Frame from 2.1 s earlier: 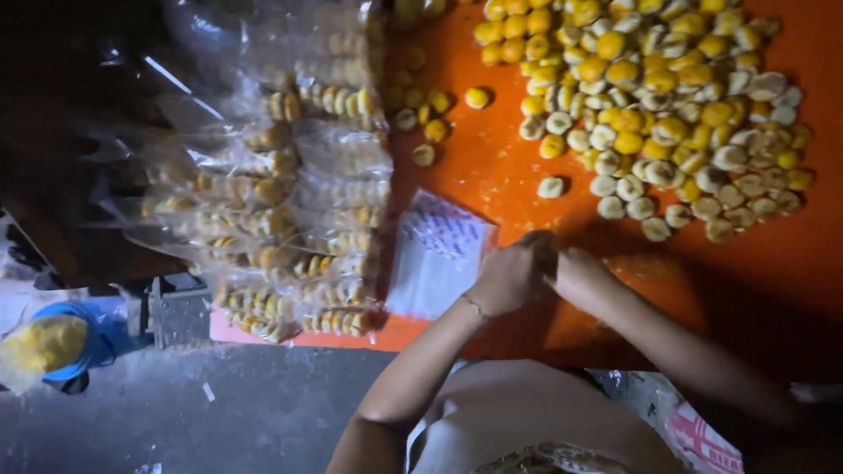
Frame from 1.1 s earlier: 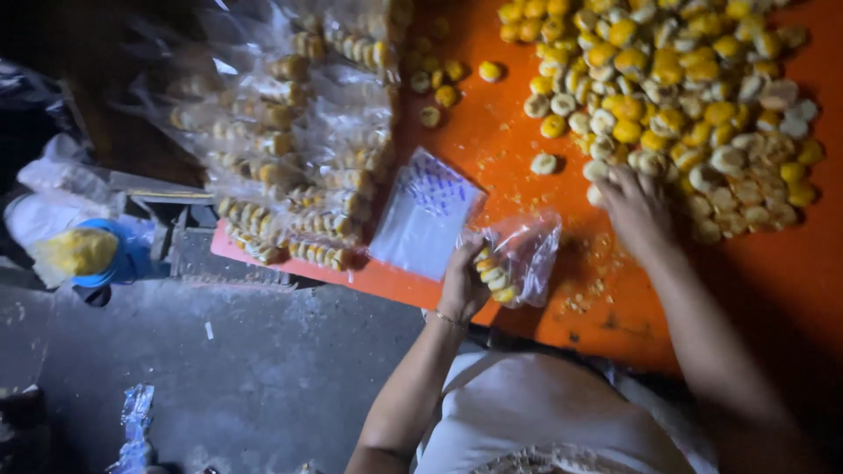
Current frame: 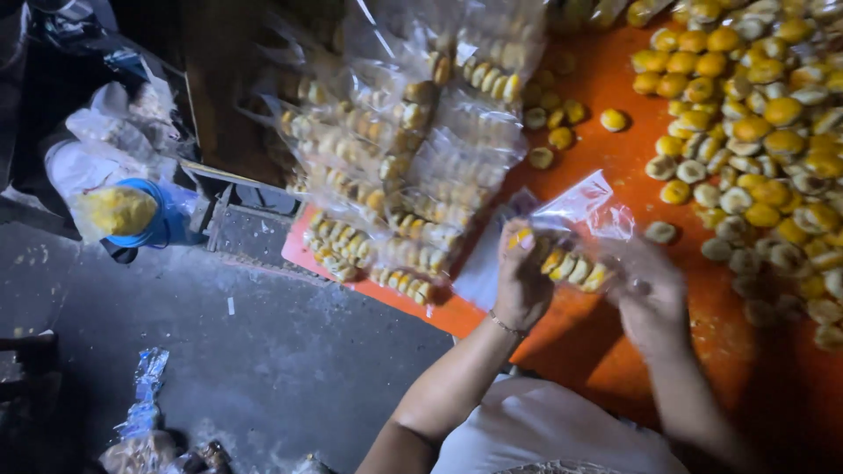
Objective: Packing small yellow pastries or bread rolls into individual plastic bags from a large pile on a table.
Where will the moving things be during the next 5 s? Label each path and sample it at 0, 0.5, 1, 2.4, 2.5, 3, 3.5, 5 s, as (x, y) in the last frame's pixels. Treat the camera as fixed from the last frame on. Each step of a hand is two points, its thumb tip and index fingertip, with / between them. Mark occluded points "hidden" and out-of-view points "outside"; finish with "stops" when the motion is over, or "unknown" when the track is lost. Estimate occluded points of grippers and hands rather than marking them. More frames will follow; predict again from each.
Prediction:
clear plastic bag: (577, 240) (478, 88) (482, 96) stops
clear plastic bag: hidden hidden (541, 305) (636, 293) (641, 305) (590, 305) (572, 328) (620, 302)
stack of small yellow pastries: (574, 269) (474, 101) (478, 108) stops
stack of small yellow pastries: hidden hidden hidden hidden (686, 306) (719, 273) (709, 246) (630, 207)
left hand: (528, 238)/(526, 227) (531, 322)/(520, 300) (552, 282)/(553, 281) (609, 279)/(607, 282) (609, 306)/(609, 306) (539, 302)/(564, 292) (541, 300)/(563, 300) (591, 309)/(601, 291)
right hand: (604, 264)/(599, 255) (511, 92)/(512, 92) (567, 288)/(558, 281) (691, 307)/(695, 303) (688, 319)/(698, 313) (721, 282)/(735, 273) (698, 245)/(727, 234) (632, 241)/(655, 197)

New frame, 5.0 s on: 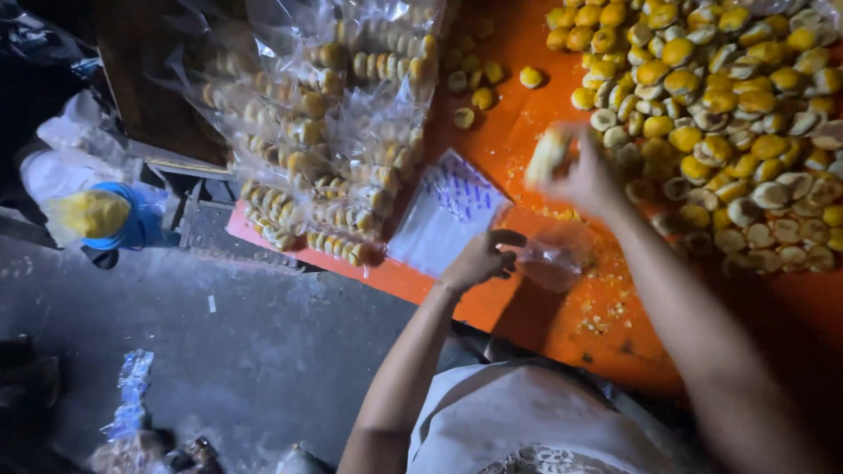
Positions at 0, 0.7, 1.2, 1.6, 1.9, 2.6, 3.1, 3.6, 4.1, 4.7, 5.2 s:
clear plastic bag: (548, 253) (550, 232) (545, 272) (516, 230) (495, 227) (381, 75) (387, 80) stops
clear plastic bag: hidden hidden hidden hidden hidden hidden (439, 227) (523, 289) (522, 304) (505, 300) (494, 273)
stack of small yellow pastries: (547, 158) (531, 227) (520, 276) (481, 248) (480, 244) (376, 84) (385, 87) stops
stack of small yellow pastries: hidden hidden hidden hidden hidden hidden hidden hidden (621, 231) (599, 205) (580, 163)
small round pastry: hidden hidden (666, 225) (564, 221) (455, 193) hidden hidden hidden hidden hidden hidden
handful of small yellow pastries: (473, 79) (473, 79) (473, 79) (473, 79) (473, 79) (473, 79) (479, 75) (612, 199) hidden hidden hidden
left hand: (510, 255)/(522, 240) (571, 257)/(582, 229) (513, 237)/(511, 217) (479, 196)/(462, 225) (477, 194)/(483, 189) (450, 271)/(442, 259) (441, 239)/(436, 231) (519, 267)/(516, 256) (489, 285)/(501, 269) (475, 283)/(502, 272) (473, 269)/(492, 253)
right hand: (543, 186)/(556, 140) (560, 270)/(556, 253) (565, 263)/(563, 237) (577, 225)/(588, 202) (494, 212)/(479, 194) (390, 69)/(388, 50) (463, 110)/(468, 75) (523, 267)/(519, 260) (599, 242)/(615, 217) (596, 204)/(610, 191) (571, 176)/(589, 151)

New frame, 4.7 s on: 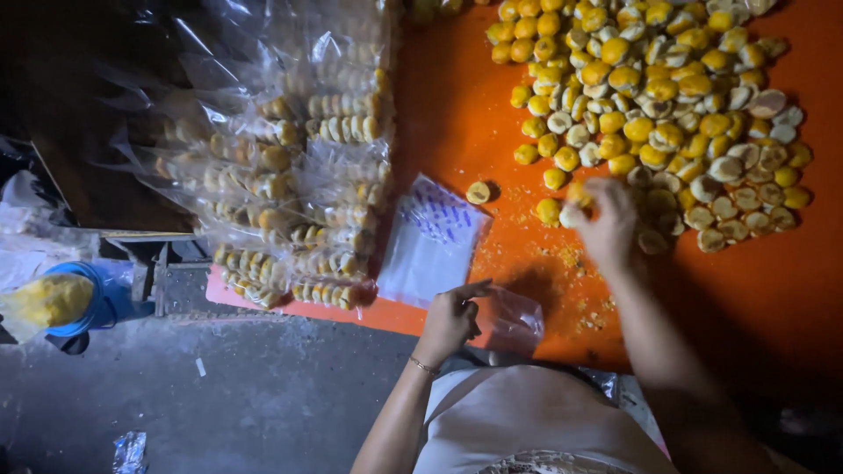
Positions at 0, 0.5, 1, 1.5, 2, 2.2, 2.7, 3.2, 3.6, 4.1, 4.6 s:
clear plastic bag: (508, 320) (492, 293) (465, 266) (508, 245) (532, 298) (523, 276) (520, 276) (409, 205) (340, 148) stops
clear plastic bag: hidden hidden hidden hidden hidden hidden hidden hidden hidden (481, 279) (531, 314)
stack of small yellow pastries: (576, 204) (550, 168) (477, 174) (497, 239) (520, 312) (500, 303) (507, 300) (410, 210) (341, 156) stops
small round pastry: hidden hidden (573, 213) (573, 213) (573, 213) (570, 214) (470, 261) (378, 209) hidden hidden hidden
left hand: (474, 306)/(498, 289) (469, 290)/(483, 270) (477, 268)/(485, 249) (543, 277)/(541, 271) (497, 268)/(508, 268) (478, 263)/(488, 262) (490, 245)/(488, 240) (389, 244)/(404, 223) (446, 294)/(440, 279) (474, 276)/(478, 273) (500, 291)/(519, 284)
right hand: (571, 201)/(582, 188) (543, 179)/(555, 155) (477, 199)/(480, 160) (523, 287)/(515, 255) (542, 299)/(532, 266) (569, 217)/(568, 200) (545, 257)/(533, 262) (434, 195)/(436, 203) (364, 164)/(374, 131) (496, 248)/(492, 241) (646, 219)/(648, 198)

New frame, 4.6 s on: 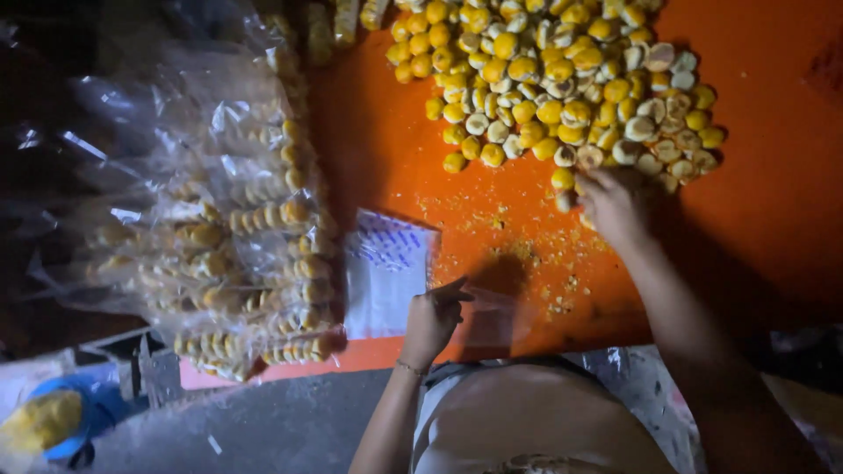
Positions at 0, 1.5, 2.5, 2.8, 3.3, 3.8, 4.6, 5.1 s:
clear plastic bag: (494, 317) (493, 294) (509, 276) (516, 272) (440, 278) (257, 228) (271, 233) (271, 233)
clear plastic bag: hidden hidden hidden hidden hidden hidden (465, 271) (469, 301)
stack of small yellow pastries: (569, 200) (533, 203) (492, 304) (498, 300) (441, 305) (259, 235) (273, 239) (273, 239)
small round pastry: hidden hidden (616, 205) (572, 228) hidden hidden hidden hidden
left hand: (459, 303)/(475, 291) (474, 276)/(482, 266) (480, 263)/(482, 265) (480, 253)/(484, 256) (399, 278)/(398, 281) (424, 308)/(410, 304) (430, 286)/(439, 286) (428, 303)/(443, 292)
right hand: (583, 192)/(578, 172) (519, 219)/(532, 188) (560, 253)/(560, 232) (574, 244)/(578, 225) (477, 297)/(482, 241) (267, 218)/(269, 209) (479, 224)/(474, 221) (542, 148)/(554, 128)

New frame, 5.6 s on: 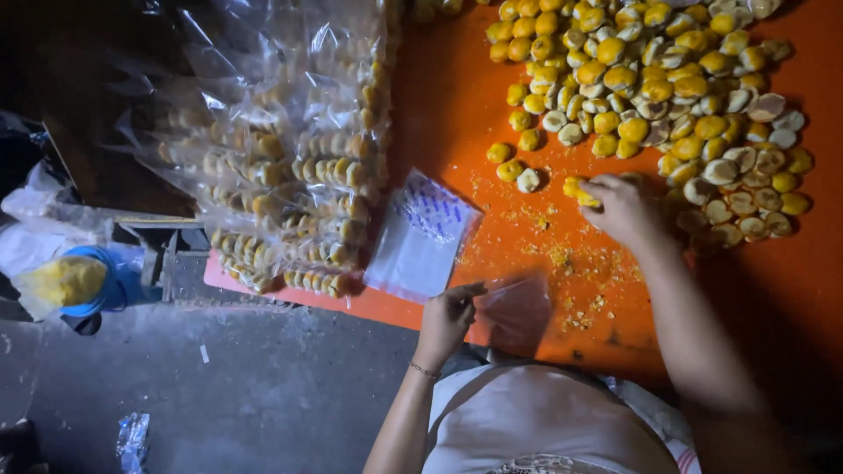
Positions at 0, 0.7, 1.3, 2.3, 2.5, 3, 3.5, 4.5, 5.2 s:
clear plastic bag: (514, 311) (504, 318) (489, 280) (542, 277) (536, 302) (521, 278) (463, 254) (321, 191) (321, 191)
clear plastic bag: hidden hidden hidden hidden hidden hidden hidden (452, 261) (518, 295)
stack of small yellow pastries: (582, 194) (507, 167) (529, 181) (528, 289) (527, 313) (499, 295) (446, 271) (321, 196) (321, 196)
small round pastry: hidden (593, 229) (593, 229) (593, 229) (593, 229) (567, 262) (383, 256) hidden hidden
left hand: (468, 302)/(484, 294) (459, 299)/(477, 289) (452, 263)/(464, 254) (535, 268)/(533, 253) (514, 270)/(516, 258) (484, 266)/(484, 271) (405, 237)/(401, 238) (445, 263)/(450, 245) (490, 273)/(495, 283)
right hand: (582, 207)/(582, 182) (505, 177)/(509, 155) (514, 182)/(534, 166) (522, 260)/(519, 248) (552, 339)/(524, 274) (577, 264)/(580, 249) (495, 265)/(508, 239) (471, 254)/(470, 251) (546, 267)/(541, 264)

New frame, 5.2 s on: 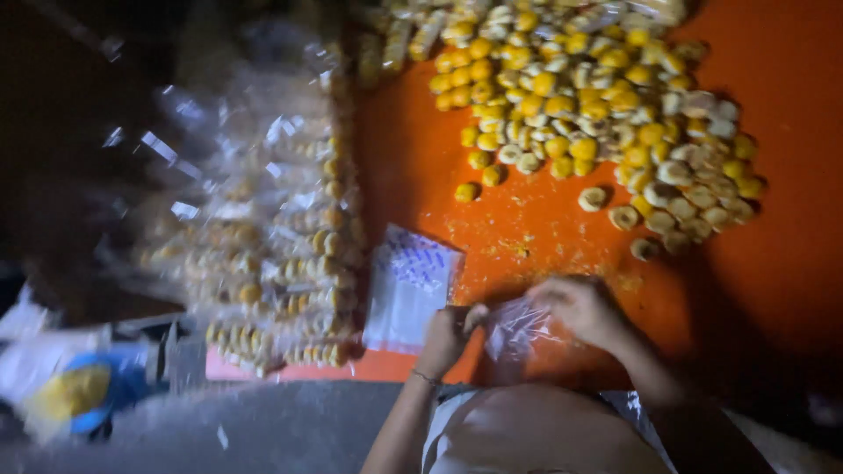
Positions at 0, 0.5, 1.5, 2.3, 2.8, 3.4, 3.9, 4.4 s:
clear plastic bag: (516, 329) (496, 370) (431, 333) (477, 340) (523, 348) (545, 300) (525, 309) (527, 326)
stack of small yellow pastries: hidden (490, 164) (473, 189) (520, 212) (588, 188) (569, 208) (533, 296) (509, 340)
left hand: (484, 312)/(492, 320) (441, 381)/(460, 361) (389, 335)/(417, 321) (433, 331)/(461, 322) (483, 344)/(500, 327) (519, 300)/(528, 297) (535, 284)/(535, 276) (481, 309)/(497, 283)
right hand: (536, 296)/(530, 295) (489, 169)/(489, 158) (468, 193)/(463, 175) (511, 223)/(524, 198) (564, 193)/(593, 172) (555, 230)/(565, 189) (558, 323)/(532, 290) (523, 371)/(502, 309)

